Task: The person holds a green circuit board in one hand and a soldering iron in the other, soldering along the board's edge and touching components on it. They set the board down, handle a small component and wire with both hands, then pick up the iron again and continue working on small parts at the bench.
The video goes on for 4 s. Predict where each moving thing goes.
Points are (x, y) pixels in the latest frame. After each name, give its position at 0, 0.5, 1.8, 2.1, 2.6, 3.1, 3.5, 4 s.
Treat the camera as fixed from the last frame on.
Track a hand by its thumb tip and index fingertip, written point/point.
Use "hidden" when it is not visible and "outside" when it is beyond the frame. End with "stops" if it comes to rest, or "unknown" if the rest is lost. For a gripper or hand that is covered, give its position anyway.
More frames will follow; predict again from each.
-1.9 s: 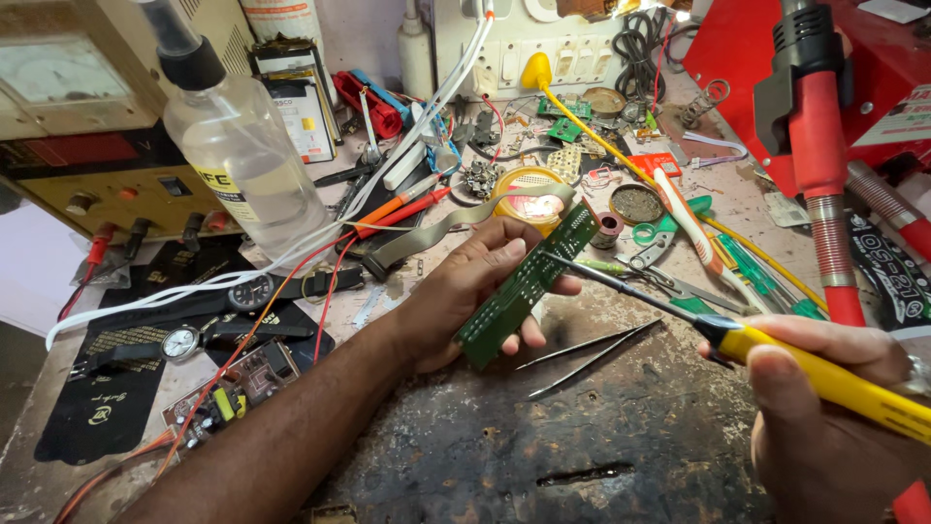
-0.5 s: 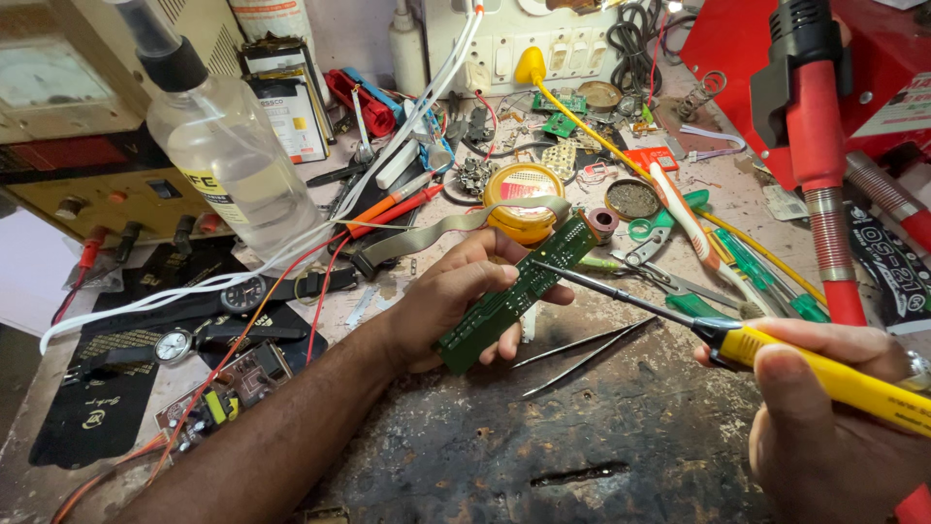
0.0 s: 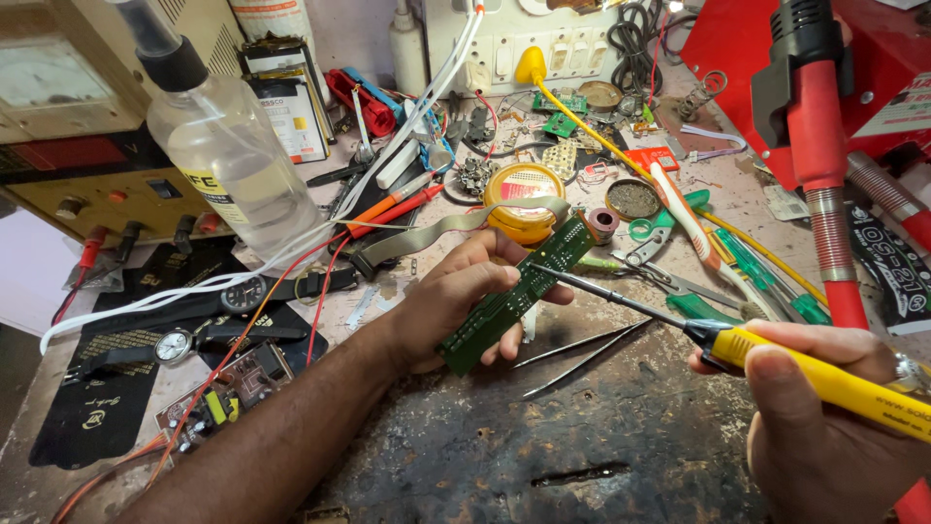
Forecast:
green circuit board with ribbon cable: (516, 294) (487, 312) (475, 316) (460, 308) (461, 305) (454, 300) (461, 290) (466, 259)
yellow soldering iron: (736, 346) (661, 367) (659, 381) (639, 372) (653, 360) (683, 353) (662, 364) (566, 396)
left hand: (506, 271)/(524, 264) (472, 292)/(494, 284) (462, 295)/(481, 289) (447, 289)/(467, 284) (453, 287)/(466, 279) (449, 282)/(462, 267) (455, 277)/(463, 262) (448, 267)/(454, 251)
right hand: (766, 353)/(764, 342) (685, 373)/(692, 370) (679, 389)/(687, 389) (661, 378)/(671, 382) (687, 373)/(691, 371) (724, 358)/(709, 353) (686, 378)/(696, 379) (567, 401)/(591, 386)

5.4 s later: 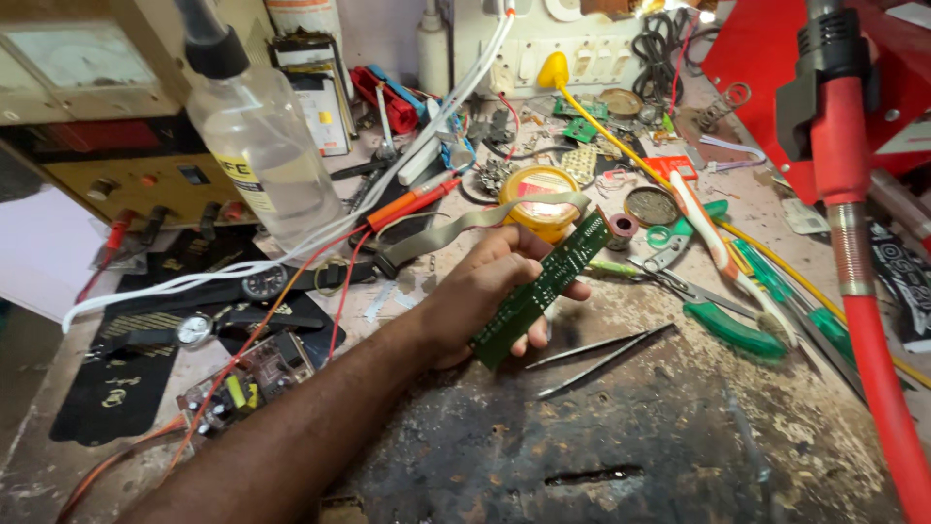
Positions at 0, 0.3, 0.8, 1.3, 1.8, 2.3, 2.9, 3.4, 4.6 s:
yellow soldering iron: hidden (821, 385) (815, 341) (781, 356) (778, 349) (802, 353) (782, 350) (785, 343) (781, 339)
left hand: (531, 267)/(547, 260) (527, 244)/(551, 238) (513, 255)/(541, 251) (515, 265)/(545, 257) (508, 270)/(539, 268) (509, 264)/(540, 265) (516, 268)/(539, 254) (511, 267)/(540, 262) (511, 265)/(537, 262)
right hand: (831, 428)/(832, 411) (860, 404)/(848, 387) (874, 341)/(835, 347) (828, 374)/(821, 367) (835, 357)/(819, 351) (859, 362)/(832, 361) (836, 353)/(808, 359) (838, 334)/(799, 338) (838, 341)/(812, 340)

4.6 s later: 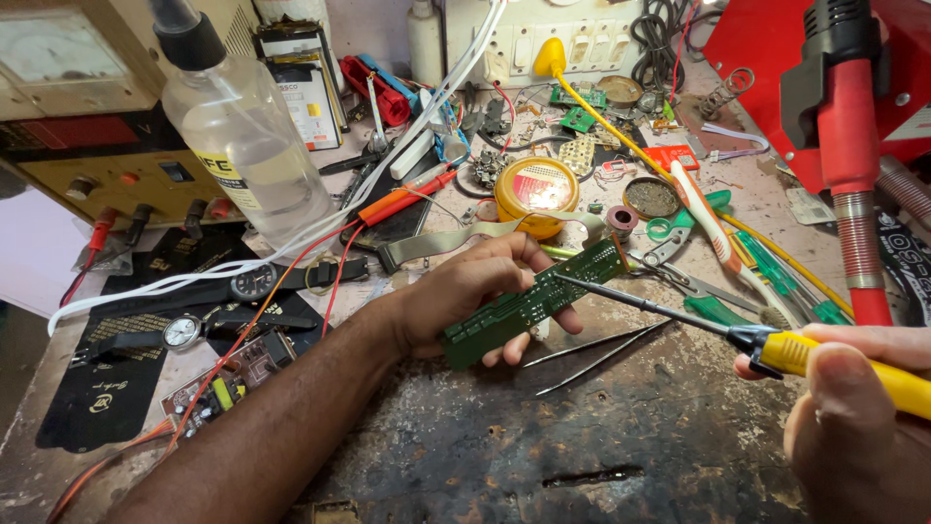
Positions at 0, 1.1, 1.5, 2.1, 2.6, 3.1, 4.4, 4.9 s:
green circuit board with ribbon cable: (534, 303) (548, 287) (548, 286) (562, 283) (564, 277) (562, 281) (543, 285) (540, 288)
left hand: (522, 277)/(546, 273) (533, 262)/(552, 259) (531, 263)/(553, 260) (547, 274)/(563, 255) (547, 275)/(561, 246) (546, 277)/(559, 248) (529, 259)/(548, 248) (525, 264)/(546, 251)
right hand: (843, 358)/(817, 352) (820, 367)/(802, 353) (828, 381)/(808, 361) (850, 371)/(817, 360) (862, 357)/(817, 351) (854, 369)/(817, 358) (832, 350)/(807, 342) (813, 352)/(802, 342)

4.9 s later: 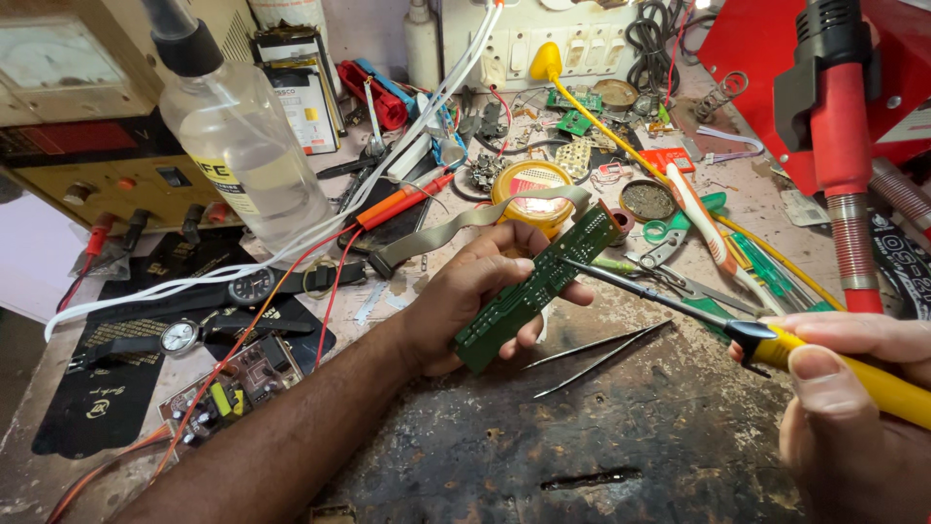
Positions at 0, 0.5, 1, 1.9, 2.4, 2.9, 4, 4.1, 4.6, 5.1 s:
green circuit board with ribbon cable: (538, 287) (536, 286) (534, 289) (540, 289) (541, 281) (591, 296) (626, 307) (626, 308) (625, 311) (621, 315)
yellow soldering iron: (781, 349) (787, 353) (776, 350) (773, 344) (852, 335) (811, 286) (727, 345) (729, 345) (734, 344) (719, 343)
left hand: (523, 263)/(545, 249) (521, 264)/(543, 247) (525, 268)/(542, 253) (523, 265)/(528, 259) (534, 255)/(542, 250) (624, 316)/(556, 241) (602, 311)/(598, 272) (611, 318)/(604, 281) (603, 318)/(589, 276) (588, 309)/(601, 290)
right hand: (819, 347)/(806, 338) (825, 344)/(811, 329) (820, 347)/(791, 344) (820, 348)/(807, 351) (861, 352)/(846, 337) (753, 326)/(800, 295) (629, 405)/(725, 371) (630, 405)/(728, 371) (635, 406)/(730, 371) (634, 408)/(686, 374)

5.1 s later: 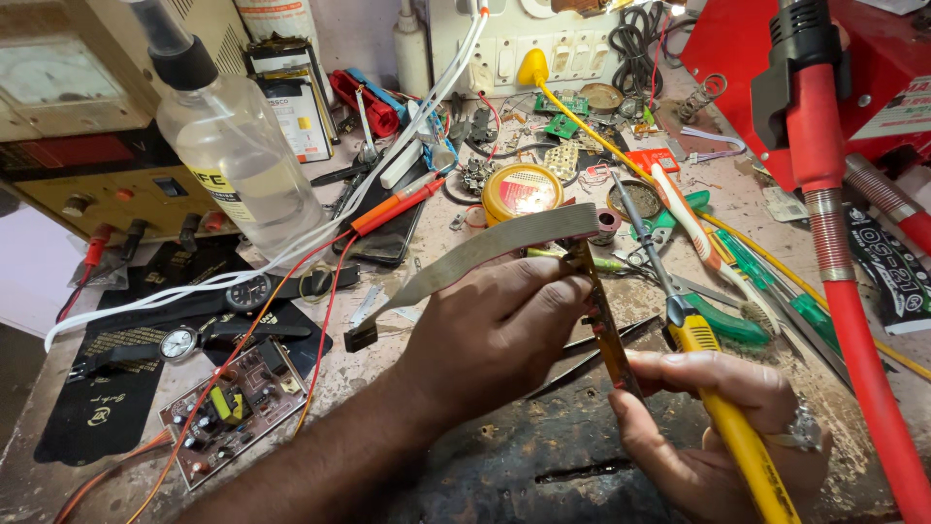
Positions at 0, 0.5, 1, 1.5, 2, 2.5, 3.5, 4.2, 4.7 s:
green circuit board with ribbon cable: (602, 313) (595, 309) (567, 322) (544, 316) (537, 257) (564, 289) (562, 249) (565, 254) (511, 233)
yellow soldering iron: (694, 336) (688, 335) (824, 357) (812, 347) (754, 334) (684, 279) (772, 315) (875, 417) (830, 442)
left hand: (571, 308)/(581, 290) (572, 309)/(574, 283) (559, 294)/(570, 290) (541, 314)/(551, 294) (522, 254)/(525, 240) (559, 305)/(590, 286) (560, 300)/(566, 268) (567, 300)/(580, 273) (512, 277)/(542, 254)
right hand: (618, 401)/(664, 366) (602, 404)/(665, 363) (837, 398)/(837, 354) (863, 358)/(831, 362) (799, 341)/(787, 342) (599, 386)/(670, 318) (763, 357)/(780, 309) (921, 456)/(875, 430) (860, 423)/(861, 465)

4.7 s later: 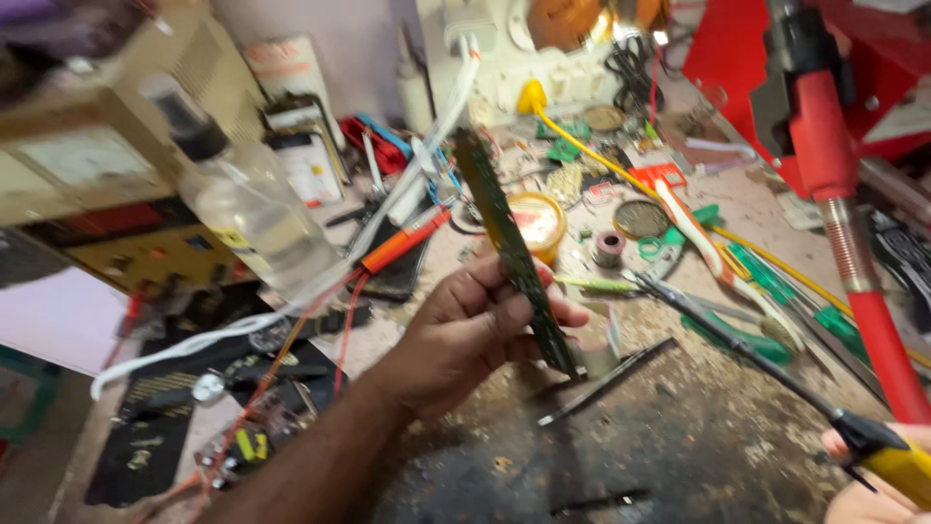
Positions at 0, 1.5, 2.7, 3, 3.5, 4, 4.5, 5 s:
green circuit board with ribbon cable: (518, 259) (573, 278) (575, 277) (573, 278) (572, 279) stops
yellow soldering iron: (890, 460) (841, 421) (839, 406) (838, 406) (836, 416) stops
left hand: (521, 303)/(551, 277) (583, 356)/(582, 298) (583, 353)/(582, 294) (584, 353)/(581, 293) (583, 353)/(578, 296) stops
right hand: (923, 439)/(929, 485) outside outside outside outside outside stops

